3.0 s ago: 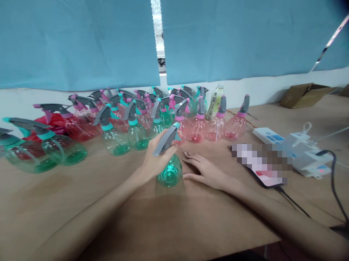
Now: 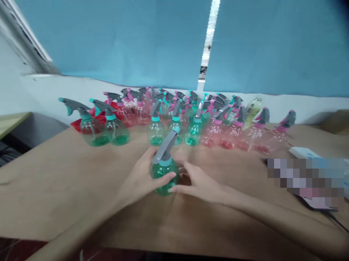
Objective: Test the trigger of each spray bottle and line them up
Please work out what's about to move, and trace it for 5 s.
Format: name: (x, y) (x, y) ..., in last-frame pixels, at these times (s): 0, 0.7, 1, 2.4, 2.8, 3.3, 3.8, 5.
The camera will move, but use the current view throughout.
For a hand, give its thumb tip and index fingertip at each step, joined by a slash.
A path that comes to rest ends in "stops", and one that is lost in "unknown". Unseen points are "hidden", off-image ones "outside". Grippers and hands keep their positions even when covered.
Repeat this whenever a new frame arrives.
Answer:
green spray bottle with grey trigger: (165, 171) (133, 139) (136, 136) (137, 125) stops
green spray bottle with grey trigger: (115, 128) (115, 128) (115, 128) hidden (118, 155) (186, 166) (219, 166) (206, 156)
left hand: (173, 173)/(168, 152) (137, 136)/(130, 129) (140, 133)/(132, 123) unknown
right hand: (172, 192)/(168, 165) (153, 135)/(161, 125) (149, 130)/(162, 119) (143, 157)/(148, 148) (135, 175)/(139, 156) (185, 188)/(180, 155) (219, 186)/(215, 153) (219, 163)/(216, 153)

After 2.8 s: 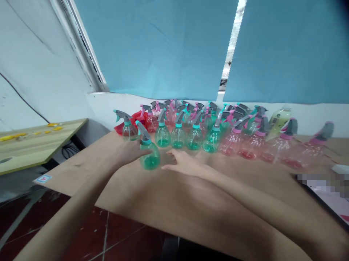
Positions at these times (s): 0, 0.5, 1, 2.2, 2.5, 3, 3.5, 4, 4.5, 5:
green spray bottle with grey trigger: (148, 152) (205, 167) (238, 170) (225, 160) stops
left hand: (154, 149)/(146, 147) (211, 171)/(207, 161) (267, 155)/(258, 139) (235, 145)/(238, 142) (237, 146)/(239, 145) stops
right hand: (163, 168)/(165, 154) (204, 183)/(201, 155) (236, 186)/(233, 157) (238, 170)/(236, 160) stops

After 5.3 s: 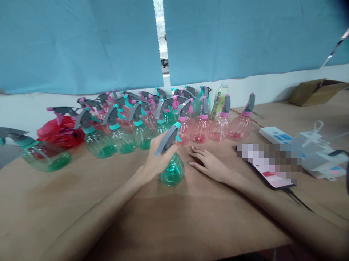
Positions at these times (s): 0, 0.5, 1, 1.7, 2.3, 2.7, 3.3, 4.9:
left hand: (176, 145)/(176, 146) (175, 146)/(179, 145) (176, 145)/(177, 146) (176, 144)/(179, 144) (177, 144)/(177, 145) (177, 146)/(181, 140) (180, 151)/(185, 134) unknown

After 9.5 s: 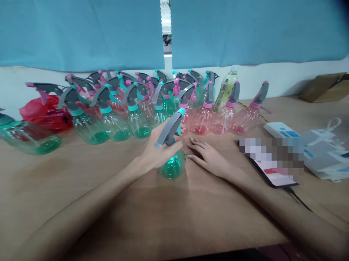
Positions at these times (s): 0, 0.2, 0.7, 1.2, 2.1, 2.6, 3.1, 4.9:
green spray bottle with grey trigger: (171, 155) (171, 155) (171, 155) (173, 154) (170, 157) (115, 174) (51, 152) (54, 129)
green spray bottle with grey trigger: (27, 135) (27, 135) (27, 135) (27, 135) (27, 135) (27, 135) (27, 135) (21, 159)
left hand: (178, 142)/(179, 135) (180, 141)/(181, 134) (179, 141)/(182, 130) (179, 142)/(182, 126) (185, 156)/(171, 127) (123, 174)/(118, 155) (53, 147)/(42, 141) (15, 150)/outside
right hand: (189, 157)/(186, 145) (189, 157)/(187, 145) (189, 157)/(187, 145) (188, 157)/(187, 145) (188, 156)/(186, 145) (174, 155)/(172, 151) (99, 176)/(102, 177) (129, 173)/(128, 173)

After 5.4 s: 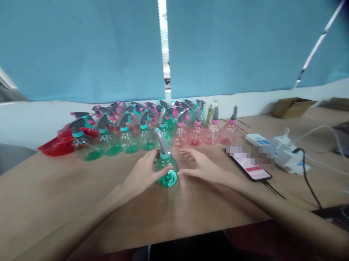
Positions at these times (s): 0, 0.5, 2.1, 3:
green spray bottle with grey trigger: (166, 167) (198, 162) (169, 161) (169, 160)
left hand: (177, 166)/(171, 154) (204, 159)/(196, 141) (174, 145)/(174, 145) (174, 145)/(177, 142)
right hand: (180, 174)/(179, 152) (196, 173)/(193, 149) (184, 169)/(181, 160) (184, 168)/(181, 159)

